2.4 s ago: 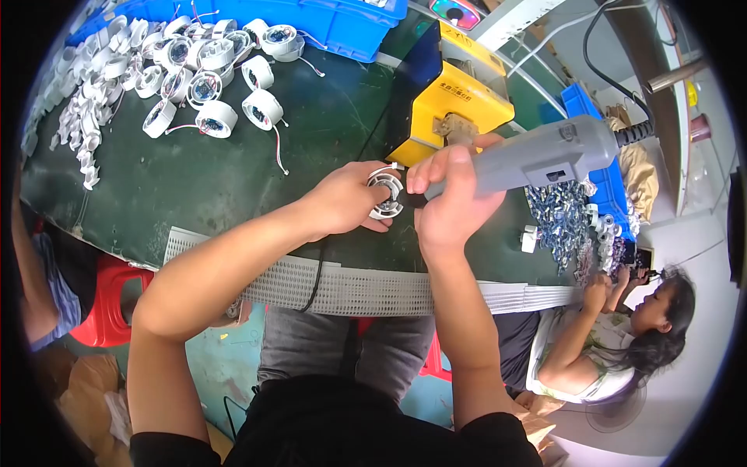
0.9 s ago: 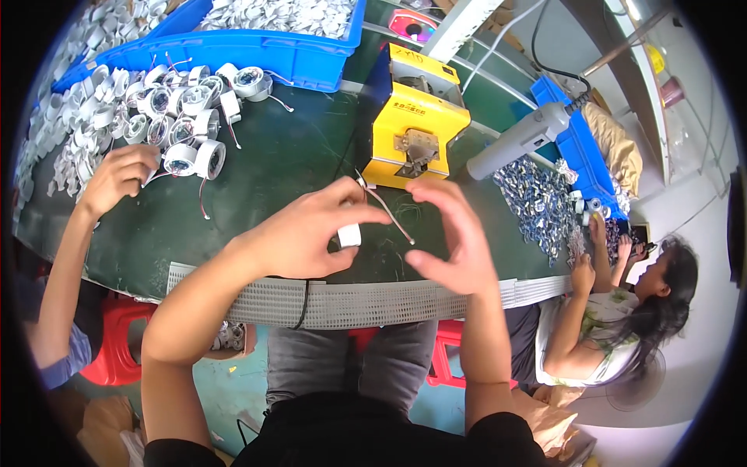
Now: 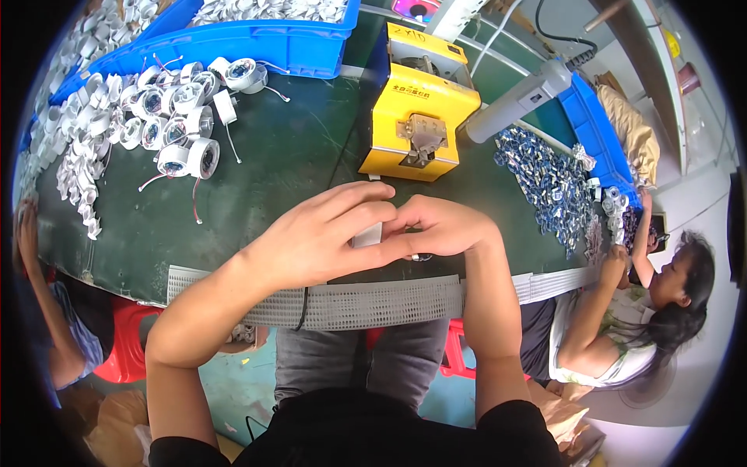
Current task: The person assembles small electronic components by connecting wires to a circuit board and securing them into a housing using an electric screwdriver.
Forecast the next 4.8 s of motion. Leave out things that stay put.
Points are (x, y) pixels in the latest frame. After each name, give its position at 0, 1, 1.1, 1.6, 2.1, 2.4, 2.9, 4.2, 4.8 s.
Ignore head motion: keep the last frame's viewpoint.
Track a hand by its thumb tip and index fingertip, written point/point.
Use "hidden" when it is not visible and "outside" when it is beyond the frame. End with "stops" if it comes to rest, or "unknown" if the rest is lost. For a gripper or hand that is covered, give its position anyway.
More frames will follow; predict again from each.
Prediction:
gray electric screwdriver: (517, 102) (517, 102) (517, 102) (517, 102) (517, 102) (517, 102) (555, 101) (491, 149) (487, 153)
white round wired housing: (366, 229) (342, 198) (344, 201) (354, 182) (361, 193) (363, 208) (361, 218) stops
left hand: (374, 251)/(408, 239) (332, 157)/(368, 177) (337, 159)/(368, 174) (338, 160)/(360, 144) (347, 179)/(372, 143) (368, 210)/(376, 181) (368, 211)/(375, 204) stops
right hand: (387, 246)/(385, 254) (356, 210)/(364, 206) (358, 205)/(366, 196) (379, 188)/(375, 168) (366, 190)/(381, 158) (402, 167)/(419, 148) (507, 87)/(525, 73) (412, 158)/(425, 139) (406, 163)/(419, 145)

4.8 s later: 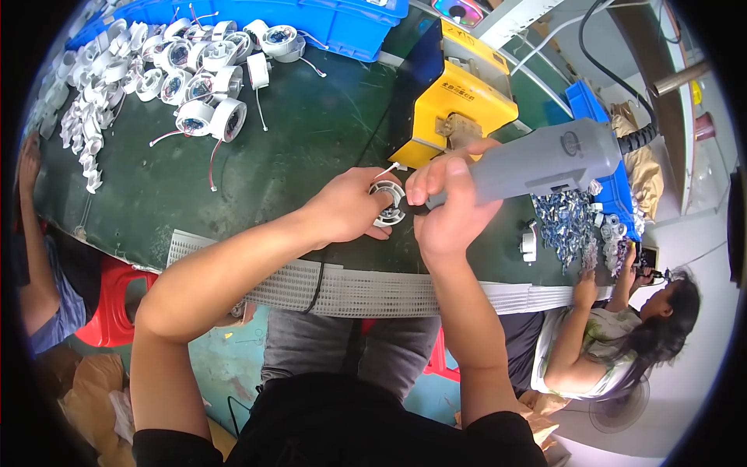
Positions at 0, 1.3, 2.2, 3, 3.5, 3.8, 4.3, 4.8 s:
gray electric screwdriver: (529, 165) (537, 157) (607, 136) (545, 164) (529, 164) (525, 160) (519, 154) (576, 130)
white round wired housing: (386, 203) (388, 202) (386, 203) (389, 202) (387, 203) (388, 200) (385, 201) (272, 74)
white round wired housing: (529, 243) (529, 243) (529, 243) (529, 243) (529, 243) (529, 243) (529, 243) (474, 222)
left hand: (391, 193)/(400, 193) (392, 194)/(401, 194) (391, 195)/(398, 190) (390, 193)/(400, 190) (390, 195)/(401, 193) (391, 193)/(401, 192) (390, 192)/(400, 192) (276, 95)/(271, 61)
right hand: (452, 159)/(463, 143) (476, 148)/(488, 125) (591, 106)/(591, 95) (508, 148)/(506, 126) (486, 151)/(485, 130) (480, 147)/(479, 128) (463, 151)/(465, 126) (489, 215)/(515, 192)

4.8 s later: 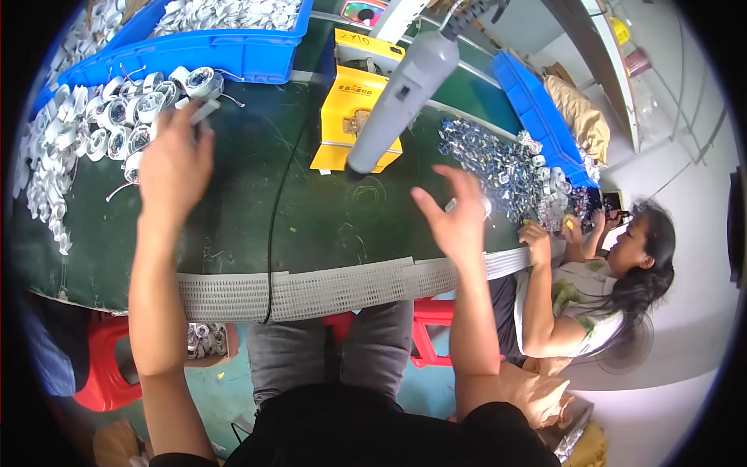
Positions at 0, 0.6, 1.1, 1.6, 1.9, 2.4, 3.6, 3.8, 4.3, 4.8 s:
white round wired housing: (387, 203) (331, 197) (318, 196) (300, 173) (294, 176) (293, 184) (316, 185) (319, 186) (309, 197) (299, 177)
left hand: (204, 132)/(195, 103) (331, 232)/(340, 179) (306, 230)/(338, 178) (291, 175)/(315, 153) (278, 145)/(314, 167) (279, 144)/(310, 177) (305, 170)/(335, 159) (304, 169)/(328, 143) (317, 202)/(320, 173) (304, 179)/(299, 160)
right hand: (420, 197)/(442, 170) (336, 241)/(369, 205) (343, 200)/(338, 177) (354, 181)/(343, 179) (341, 189)/(343, 179) (325, 201)/(334, 196) (329, 193)/(334, 177) (324, 198)/(336, 174) (324, 194)/(325, 177) (411, 176)/(348, 168)

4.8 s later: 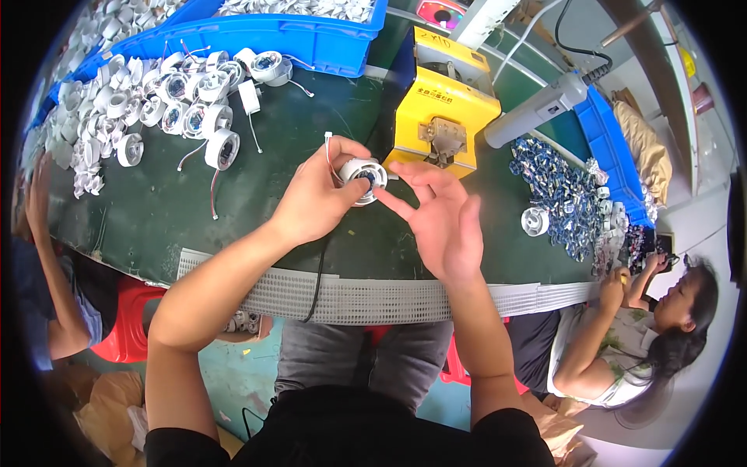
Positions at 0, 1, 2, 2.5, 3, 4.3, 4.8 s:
gray electric screwdriver: (536, 111) (560, 110) (503, 143) (489, 141) (536, 89) stops
white round wired housing: (363, 181) (369, 195) (372, 196) (373, 196) (250, 101) (166, 160) (166, 160)
white round wired housing: (535, 221) (535, 221) (535, 221) (535, 221) hidden (373, 205) (368, 198)
left hand: (367, 181)/(364, 160) (374, 192)/(383, 174) unknown
right hand: (483, 197)/(417, 178) (523, 102)/(546, 95) (447, 139)/(450, 123) (430, 141)/(435, 126) (482, 184)/(514, 155) (401, 209)/(401, 199) (399, 209)/(404, 211)

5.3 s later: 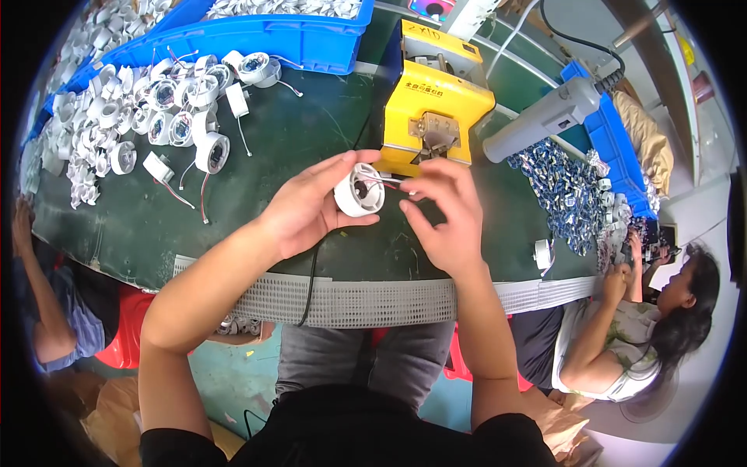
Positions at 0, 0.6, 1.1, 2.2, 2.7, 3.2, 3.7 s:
gray electric screwdriver: (542, 120) (542, 120) (542, 120) (537, 95) (505, 151) (489, 151) (533, 102)
white round wired housing: (360, 190) (371, 197) (382, 199) (364, 214) (367, 213) (364, 214) (236, 109)
left hand: (350, 156)/(379, 161) (361, 180)/(387, 159) (389, 208)/(403, 160) (371, 208)/(384, 196) (373, 205)/(383, 192) (370, 206)/(383, 197) (245, 126)/(240, 92)
right hand: (405, 202)/(407, 182) (394, 200)/(398, 186) (387, 201)/(401, 180) (495, 90)/(500, 84) (443, 155)/(444, 132) (422, 160)/(424, 140) (491, 219)/(530, 190)

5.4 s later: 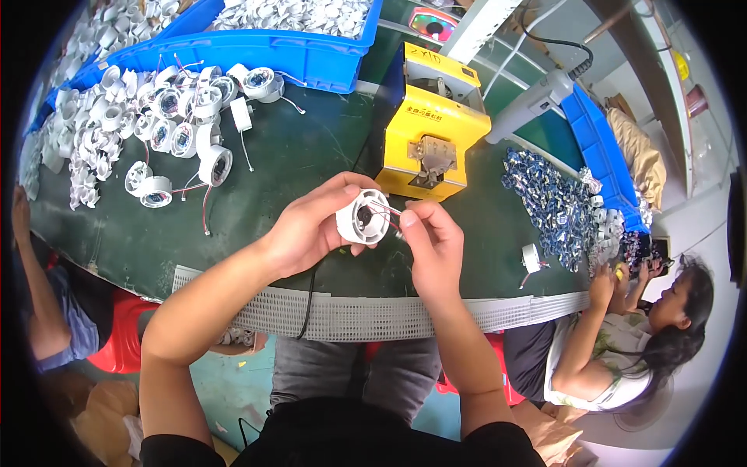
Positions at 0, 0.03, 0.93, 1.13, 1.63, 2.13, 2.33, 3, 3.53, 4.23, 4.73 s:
gray electric screwdriver: (529, 106) (529, 106) (529, 106) (529, 106) (529, 106) (529, 106) (530, 128) (529, 127) (502, 187) (468, 188) (519, 137)
white round wired housing: (364, 217) (365, 218) (360, 198) (369, 205) (374, 217) (381, 233) (377, 241) (372, 238) (376, 235) (365, 236) hidden
white round wired housing: (531, 258) (531, 258) (531, 258) (531, 258) (531, 258) (531, 258) (531, 258) (531, 258) (531, 258) (531, 258) (507, 253)
left hand: (358, 189)/(378, 186) (356, 186)/(380, 188) (351, 180)/(373, 172) (359, 189)/(383, 177) (363, 201)/(389, 180) (383, 236)/(392, 207) (380, 238)/(388, 222) (373, 232)/(380, 224) (373, 228)/(379, 222) (368, 224)/(373, 218) (355, 205)/(352, 168)
right hand: (401, 216)/(400, 221) (398, 218)/(401, 224) (391, 218)/(398, 208) (388, 223)/(391, 204) (380, 227)/(387, 209) (404, 209)/(419, 193) (480, 148)/(516, 138) (466, 129)/(494, 111) (419, 186)/(456, 147) (379, 215)/(418, 167) (493, 267)/(511, 265)

